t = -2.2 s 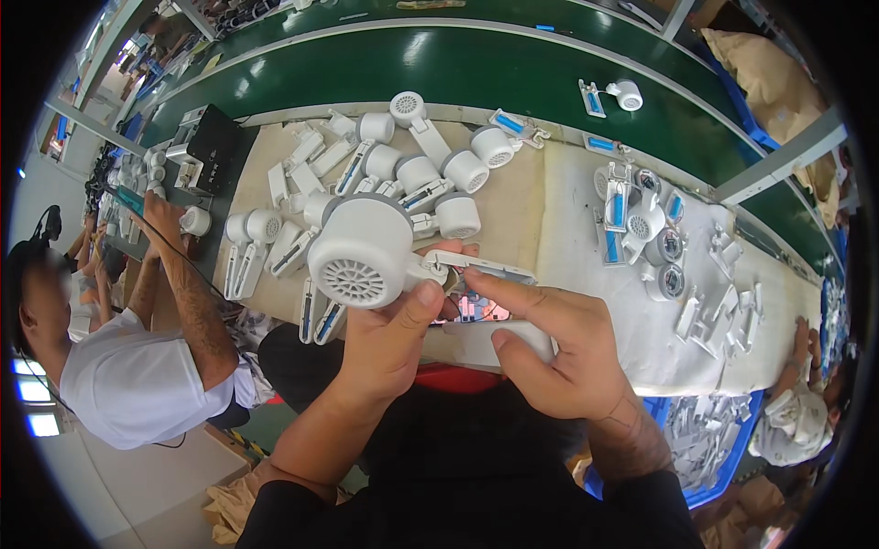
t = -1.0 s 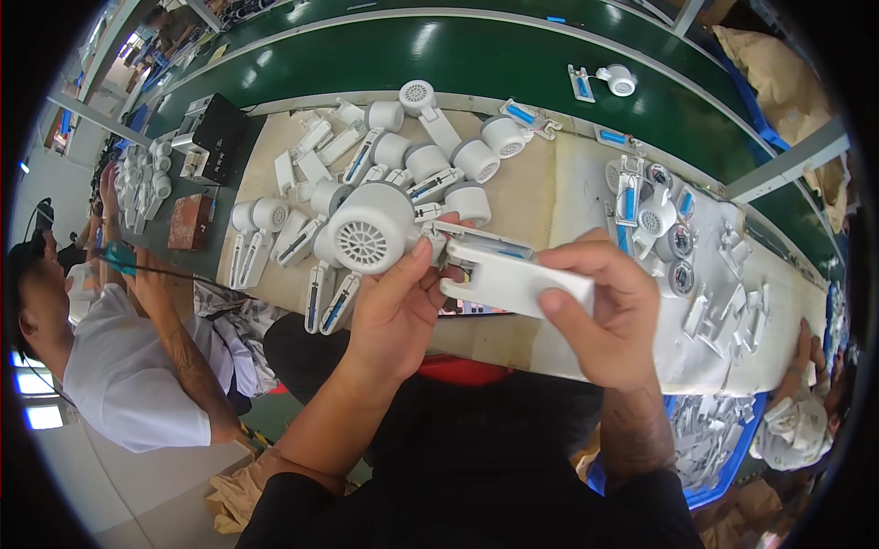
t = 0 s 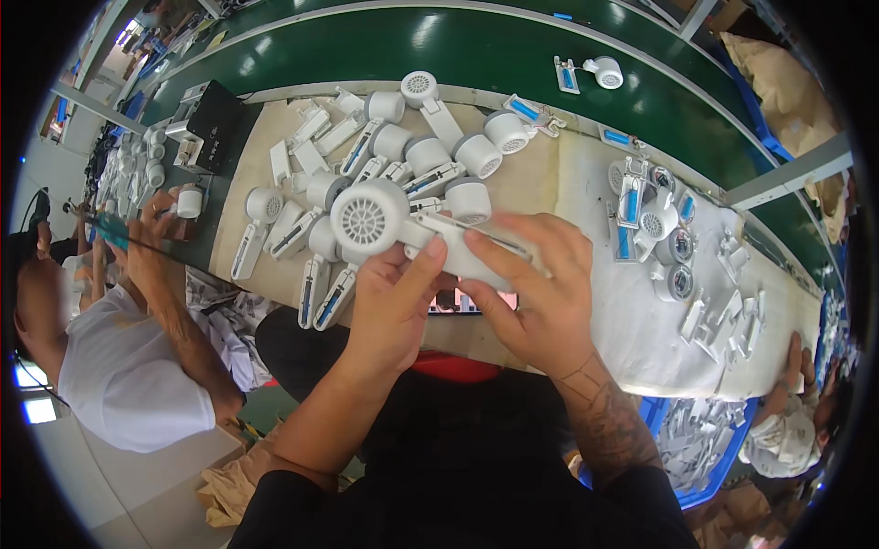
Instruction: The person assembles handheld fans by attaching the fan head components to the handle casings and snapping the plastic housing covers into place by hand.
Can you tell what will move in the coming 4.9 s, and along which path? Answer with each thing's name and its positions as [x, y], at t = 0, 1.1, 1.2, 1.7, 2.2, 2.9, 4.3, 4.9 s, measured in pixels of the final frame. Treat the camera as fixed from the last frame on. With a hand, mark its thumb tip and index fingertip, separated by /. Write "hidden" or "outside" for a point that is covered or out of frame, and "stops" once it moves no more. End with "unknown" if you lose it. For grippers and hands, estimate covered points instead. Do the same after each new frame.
white handheld fan: [401, 231] [347, 201] [347, 195] [349, 173] [228, 123] hidden [264, 142] [264, 142]
white handheld fan: [595, 73] [595, 73] [595, 73] [595, 73] [551, 60] [593, 57] [575, 327] [411, 282]
white plastic handle cover: [470, 257] [387, 239] [382, 231] [396, 201] hidden hidden hidden hidden
left hand: [434, 240]/[445, 213] [338, 219]/[377, 192] [335, 211]/[373, 190] [363, 178]/[373, 168] [233, 155]/[220, 143] [281, 106]/[297, 99] [565, 364]/[565, 341] [425, 313]/[422, 274]
right hand: [478, 280]/[483, 226] [406, 266]/[417, 244] [391, 252]/[408, 234] [423, 210]/[435, 249] [568, 75]/[562, 31] [581, 99]/[587, 41] [605, 351]/[574, 261] [731, 262]/[739, 266]

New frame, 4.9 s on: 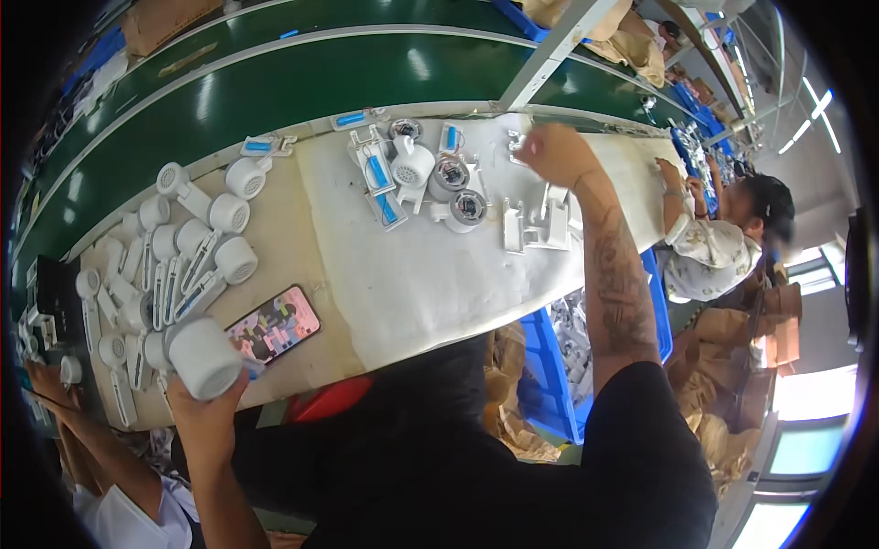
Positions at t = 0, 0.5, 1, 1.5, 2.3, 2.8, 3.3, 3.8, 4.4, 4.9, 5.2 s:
white handheld fan: [210, 357] [216, 304] [222, 311] [224, 332] [164, 346] [71, 360] [98, 355] stops
white handheld fan: [401, 165] [401, 165] [401, 165] [401, 165] [401, 165] [401, 165] [368, 161] [287, 246] [268, 263] [300, 291] [239, 318]
white plastic handle cover: [521, 145] [511, 192] [279, 324] [277, 345] [212, 360] hidden hidden hidden hidden hidden hidden
left hand: [240, 374]/[223, 344] [222, 315]/[249, 287] [250, 320]/[253, 287] [260, 349]/[255, 323] [180, 367]/[190, 334] [81, 373]/[76, 375] [97, 330]/[97, 323] [247, 292]/[259, 263] [279, 300]/[289, 284] [321, 314]/[334, 313] [267, 341]/[258, 313]
right hand: [518, 156]/[532, 153] [515, 201]/[517, 205] [304, 323]/[309, 318] [295, 358]/[295, 349] [227, 363]/[247, 354] [385, 148]/[406, 127] [379, 192]/[378, 133] [319, 242]/[314, 177] [296, 261]/[264, 180] [303, 287]/[287, 241] [522, 150]/[541, 155]

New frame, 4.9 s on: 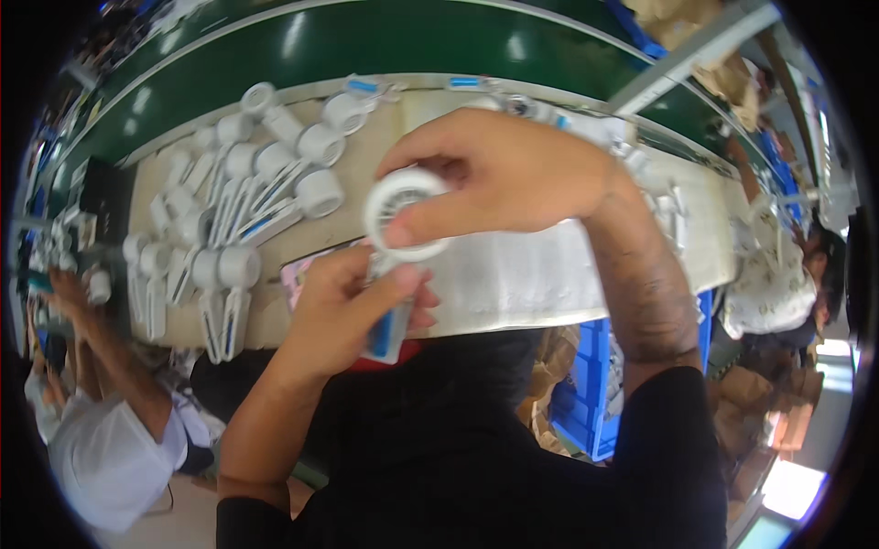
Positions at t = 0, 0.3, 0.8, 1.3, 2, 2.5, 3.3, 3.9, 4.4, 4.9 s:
white handheld fan: [401, 244] [313, 257] [331, 223] [275, 226] [265, 232] [247, 251] [126, 161] [146, 171] stops
white handheld fan: [513, 111] [513, 111] [513, 111] [513, 111] [513, 111] [513, 111] [513, 111] [530, 85] [467, 221] [434, 189]
white plastic handle cover: hidden [629, 156] [585, 183] [379, 240] [340, 236] [318, 250] hidden hidden hidden hidden
left hand: [415, 273]/[422, 274] [337, 287]/[333, 256] [351, 239]/[360, 223] [298, 271]/[309, 229] [308, 240]/[304, 209] [288, 253]/[274, 229] [132, 182]/[126, 181] [294, 132]/[301, 119] [417, 217]/[429, 197] [407, 235]/[418, 215]
right hand: [408, 241]/[392, 188] [624, 160]/[639, 171] [589, 194]/[617, 119] [401, 237]/[405, 211] [363, 251]/[368, 249] [367, 240]/[378, 242] [582, 180]/[591, 171] [543, 121]/[531, 68] [511, 268]/[482, 175] [459, 228]/[462, 119]

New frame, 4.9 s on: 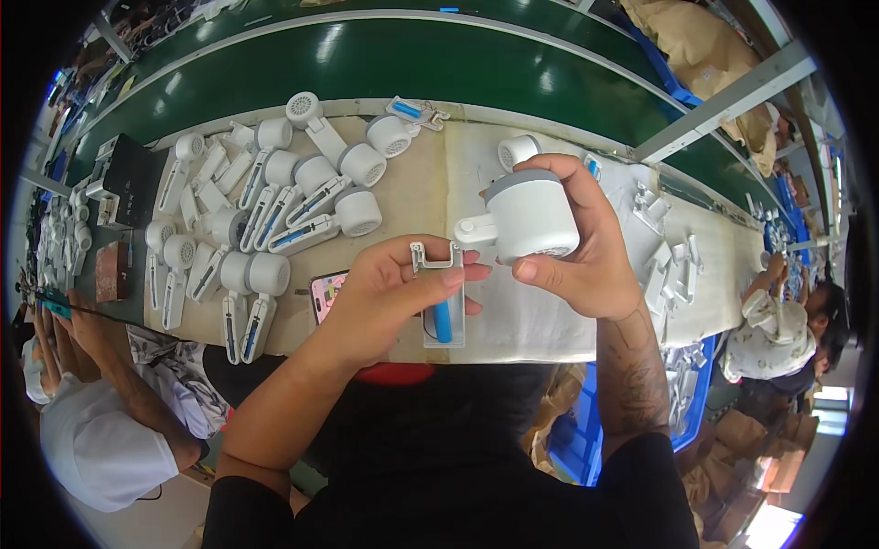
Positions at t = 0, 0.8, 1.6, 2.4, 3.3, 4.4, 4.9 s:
white handheld fan: [497, 236] [481, 277] [349, 258] [360, 240] [144, 198] stops
white handheld fan: [518, 155] [518, 155] [518, 155] [518, 155] [514, 156] [500, 267] [433, 250]
white plastic handle cover: hidden hidden [651, 257] [427, 275] hidden hidden hidden
left hand: [460, 271]/[468, 251] [492, 333]/[483, 317] [376, 272]/[373, 252] [392, 263]/[399, 230] [215, 157]/[213, 136] [483, 305]/[487, 291] [435, 270]/[441, 258]
right hand: [512, 272]/[523, 168] [494, 304]/[474, 241] [631, 272]/[657, 260] [433, 299]/[456, 254] [506, 142]/[529, 123] [526, 265]/[490, 182] [518, 186]/[513, 165]

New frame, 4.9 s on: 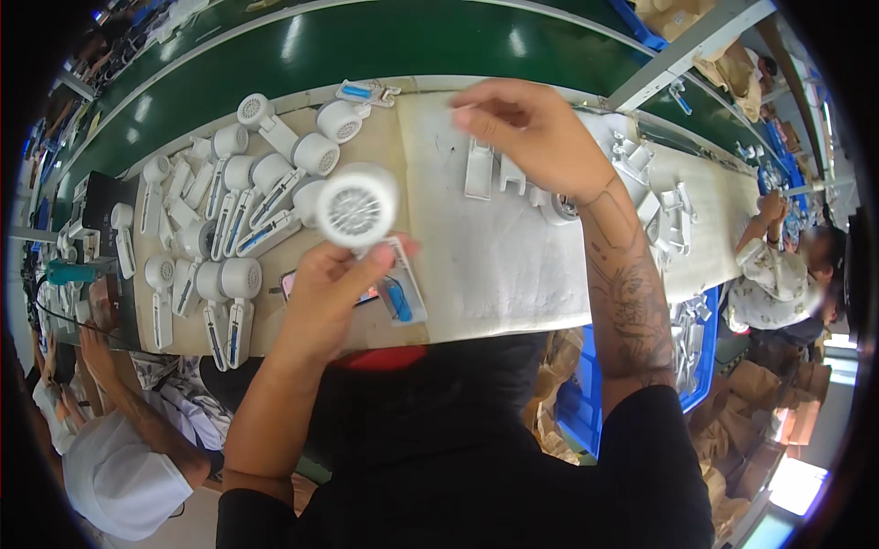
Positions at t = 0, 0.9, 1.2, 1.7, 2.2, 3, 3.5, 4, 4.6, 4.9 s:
white handheld fan: [368, 231] [294, 220] [264, 232] [103, 219] [123, 220] [123, 229] stops
white handheld fan: [558, 207] [558, 207] [558, 207] [558, 207] [558, 207] [458, 251] [461, 233] [451, 222] [448, 235] [430, 252]
white plastic handle cover: [479, 170] [360, 242] [349, 245] hidden hidden hidden hidden hidden hidden hidden
left hand: [386, 250]/[395, 236] [319, 224]/[344, 207] [322, 236]/[328, 211] [129, 224]/[125, 234] [130, 238]/[124, 242] [402, 250]/[411, 224] [382, 243]/[406, 221] [407, 269]/[421, 238] [425, 274]/[432, 262] [443, 305]/[444, 286]
right hand: [465, 149]/[461, 128] [396, 249]/[403, 250] [392, 248]/[408, 235] [496, 241]/[495, 210] [556, 207]/[589, 170] [497, 253]/[475, 200] [488, 242]/[474, 171] [460, 251]/[457, 146] [454, 255]/[426, 169] [444, 270]/[421, 215]

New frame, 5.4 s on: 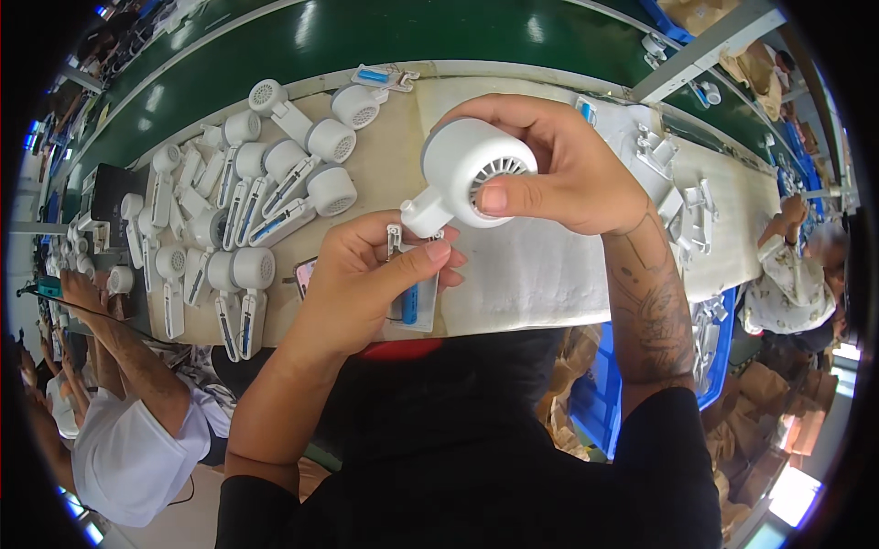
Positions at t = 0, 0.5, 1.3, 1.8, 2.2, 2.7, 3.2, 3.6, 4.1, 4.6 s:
white handheld fan: [450, 203] [454, 198] [449, 207] [447, 219] [431, 246] [318, 232] [352, 204] [366, 211] [321, 228] [132, 246]
white plastic handle cover: hidden hidden hidden hidden hidden [600, 174] [496, 219] [415, 245] [362, 263] [171, 263]
left hand: [442, 250]/[451, 232] [438, 244]/[446, 230] [451, 265]/[458, 244] [446, 268]/[455, 252] [444, 279]/[451, 272] [346, 251]/[344, 225] [348, 203]/[386, 190] [390, 228]/[386, 190] [328, 254]/[335, 224] [161, 261]/[158, 265]
right hand: [482, 212]/[439, 133] [483, 189]/[444, 120] [469, 197]/[430, 143] [465, 218]/[428, 165] [441, 253]/[440, 209] [610, 184]/[620, 181] [515, 229]/[509, 237] [419, 255]/[424, 260] [380, 289]/[385, 290] [400, 295]/[399, 285]

